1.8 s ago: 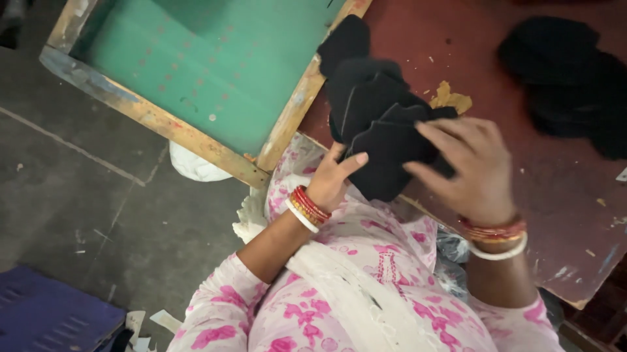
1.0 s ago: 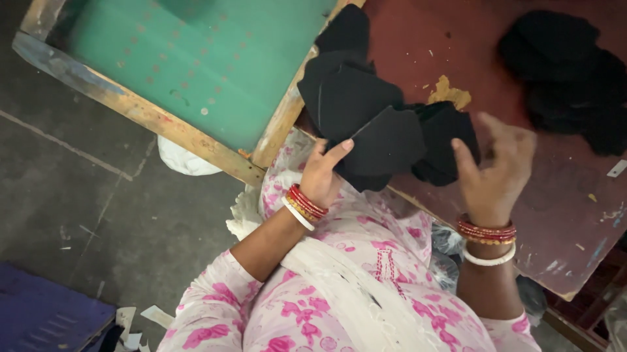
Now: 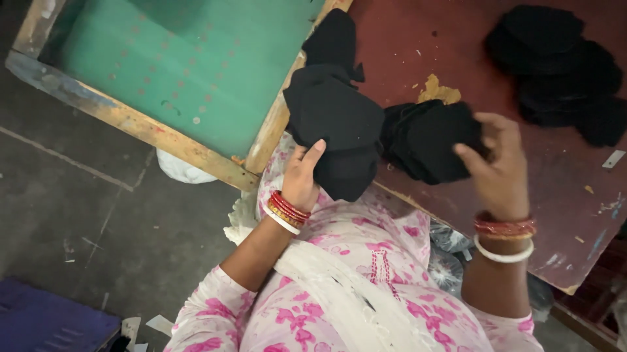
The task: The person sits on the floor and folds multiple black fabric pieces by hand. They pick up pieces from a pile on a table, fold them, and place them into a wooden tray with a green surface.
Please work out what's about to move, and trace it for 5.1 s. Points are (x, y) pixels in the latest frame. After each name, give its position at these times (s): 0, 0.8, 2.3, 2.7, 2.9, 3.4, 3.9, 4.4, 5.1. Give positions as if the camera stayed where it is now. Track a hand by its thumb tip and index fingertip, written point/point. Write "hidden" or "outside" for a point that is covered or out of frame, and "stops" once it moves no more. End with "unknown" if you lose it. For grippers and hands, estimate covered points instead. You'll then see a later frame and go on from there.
bunch of black fabric pieces: (336, 130) (368, 148) (370, 158) (371, 167) (370, 161) (365, 151) (356, 156) (347, 125) (337, 104)
black fabric piece: (446, 140) (440, 126) hidden hidden hidden hidden hidden hidden hidden
black fabric piece: hidden hidden hidden hidden hidden hidden hidden (328, 196) (375, 171)
left hand: (319, 144)/(323, 128) (362, 175)/(365, 154) (353, 160)/(357, 135) (352, 161)/(361, 145) (343, 152)/(358, 139) (339, 146)/(351, 135) (333, 148)/(346, 139) (330, 141)/(338, 133) (324, 128)/(328, 121)
right hand: (456, 148)/(482, 118) (392, 175)/(379, 151) (427, 144)/(436, 127) (383, 174)/(373, 128) (408, 149)/(418, 134) (443, 136)/(466, 114) (394, 178)/(378, 154) (491, 128)/(479, 106) (396, 172)/(392, 155)

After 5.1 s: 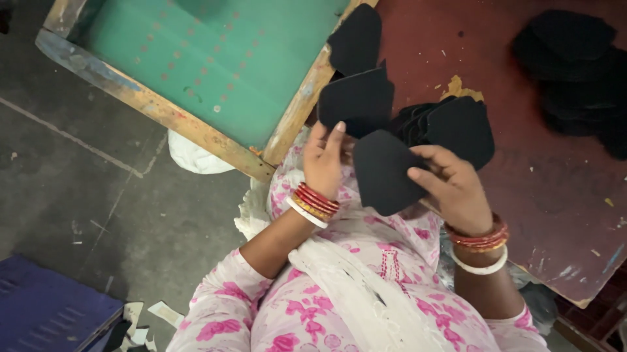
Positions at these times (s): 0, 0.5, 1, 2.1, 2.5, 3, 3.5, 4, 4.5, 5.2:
bunch of black fabric pieces: (357, 103) (359, 125) (373, 125) hidden hidden hidden hidden hidden hidden hidden
stack of black fabric pieces: (449, 132) (449, 132) (449, 132) (449, 132) (449, 132) (462, 145) (540, 143) (485, 161) (428, 145) (414, 137)
black fabric piece with a ragged tab: (356, 41) (356, 41) (356, 41) (387, 52) hidden hidden hidden hidden hidden hidden
black fabric piece: (389, 172) (483, 146) (454, 128) hidden hidden hidden hidden hidden hidden hidden
left hand: (341, 126)/(346, 118) (334, 134)/(343, 130) (350, 148)/(357, 138) (348, 75)/(353, 59) (386, 154)/(419, 120) (408, 152)/(376, 107) (461, 153)/(444, 102) (415, 155)/(420, 80) (397, 147)/(387, 75) (387, 146)/(377, 72)
right hand: (410, 174)/(407, 157) (523, 151)/(512, 148) (420, 173)/(427, 155) (473, 135)/(501, 107) (505, 122)/(504, 110) (434, 135)/(467, 93) (486, 141)/(554, 92) (424, 155)/(461, 91) (385, 157)/(434, 82) (374, 166)/(408, 104)

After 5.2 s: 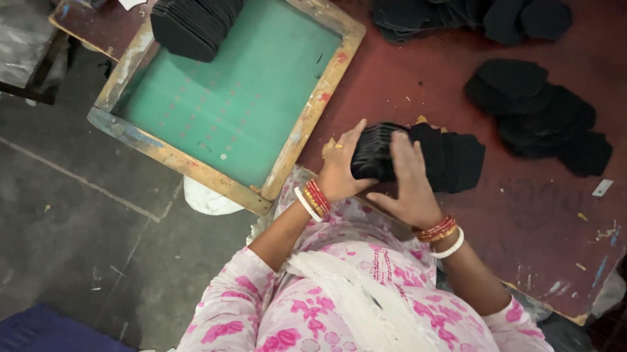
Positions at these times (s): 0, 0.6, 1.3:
right hand: (367, 199)/(389, 143) (375, 181)/(402, 128) (373, 175)/(383, 132)

